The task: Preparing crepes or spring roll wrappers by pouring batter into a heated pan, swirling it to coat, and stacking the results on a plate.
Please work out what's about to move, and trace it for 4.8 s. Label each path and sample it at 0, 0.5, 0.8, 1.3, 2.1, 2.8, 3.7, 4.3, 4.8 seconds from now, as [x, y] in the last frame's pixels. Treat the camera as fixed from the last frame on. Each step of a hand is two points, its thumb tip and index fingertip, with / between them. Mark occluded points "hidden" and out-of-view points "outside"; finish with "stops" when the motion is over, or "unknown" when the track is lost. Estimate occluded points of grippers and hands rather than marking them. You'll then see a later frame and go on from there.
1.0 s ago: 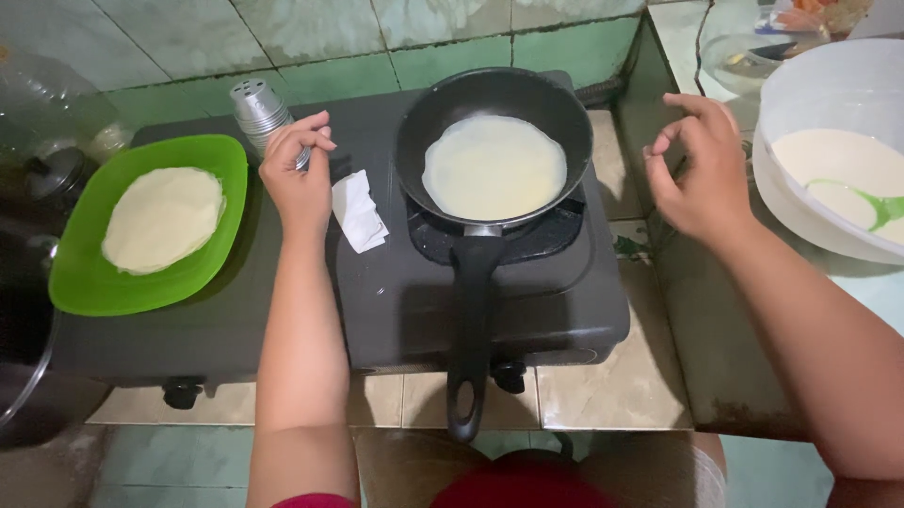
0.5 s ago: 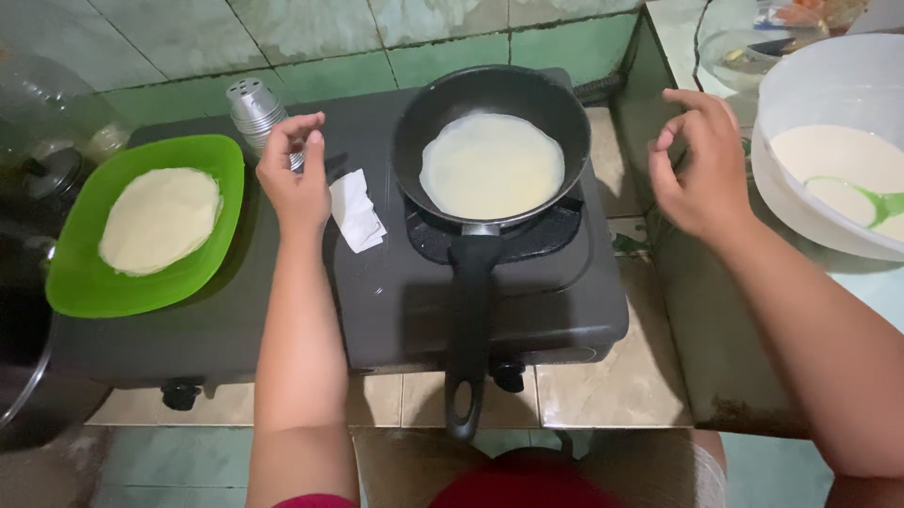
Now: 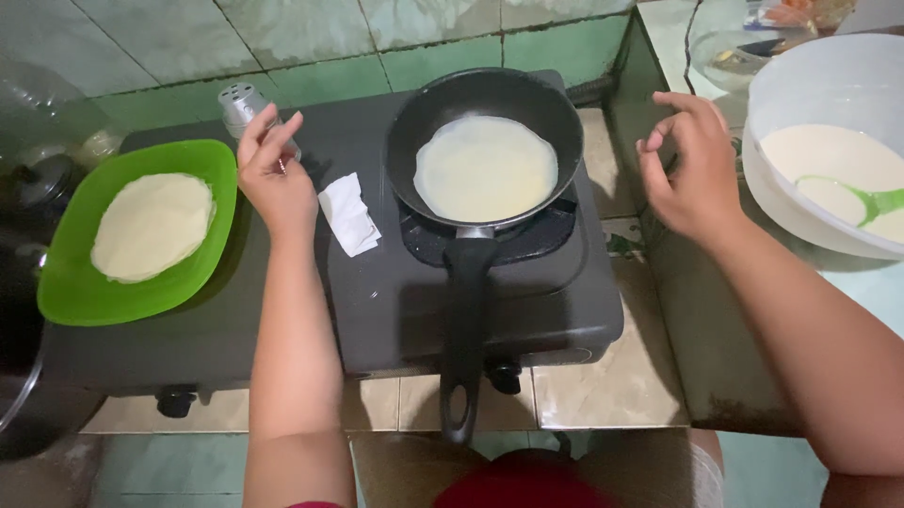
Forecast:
left hand: [288, 161]/[295, 116] [294, 148]/[293, 115] [294, 146]/[292, 113] [283, 168]/[302, 131] [308, 149]/[312, 149] [305, 147]/[315, 138] [312, 203]/[321, 254] [446, 257]/[485, 289] [469, 250]/[492, 273]
right hand: [646, 146]/[663, 146] [644, 148]/[660, 147] [647, 150]/[660, 146] [652, 154]/[658, 149] [648, 155]/[657, 153] [645, 156]/[652, 150] [644, 155]/[667, 107] [656, 141]/[676, 100] [655, 141]/[678, 99]

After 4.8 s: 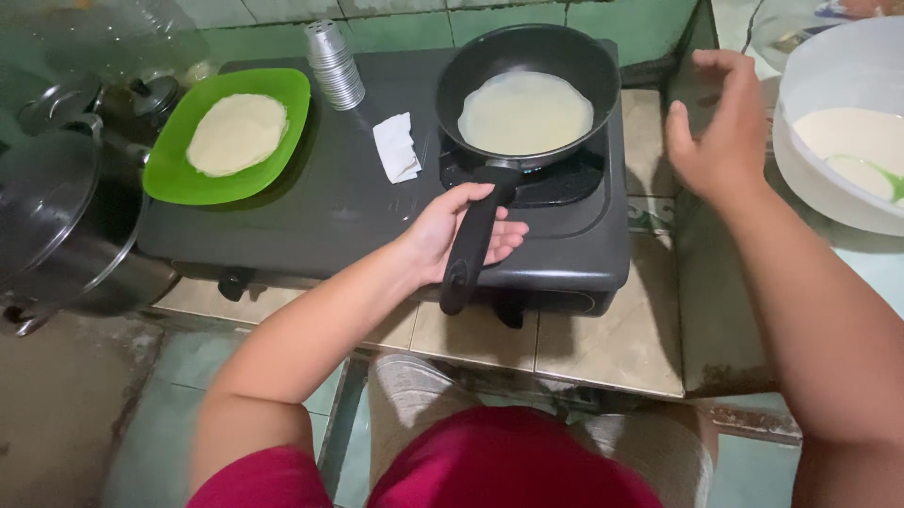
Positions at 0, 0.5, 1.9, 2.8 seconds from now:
left hand: [485, 186]/[503, 213] [490, 190]/[503, 222] [500, 203]/[493, 223] [489, 202]/[481, 222]

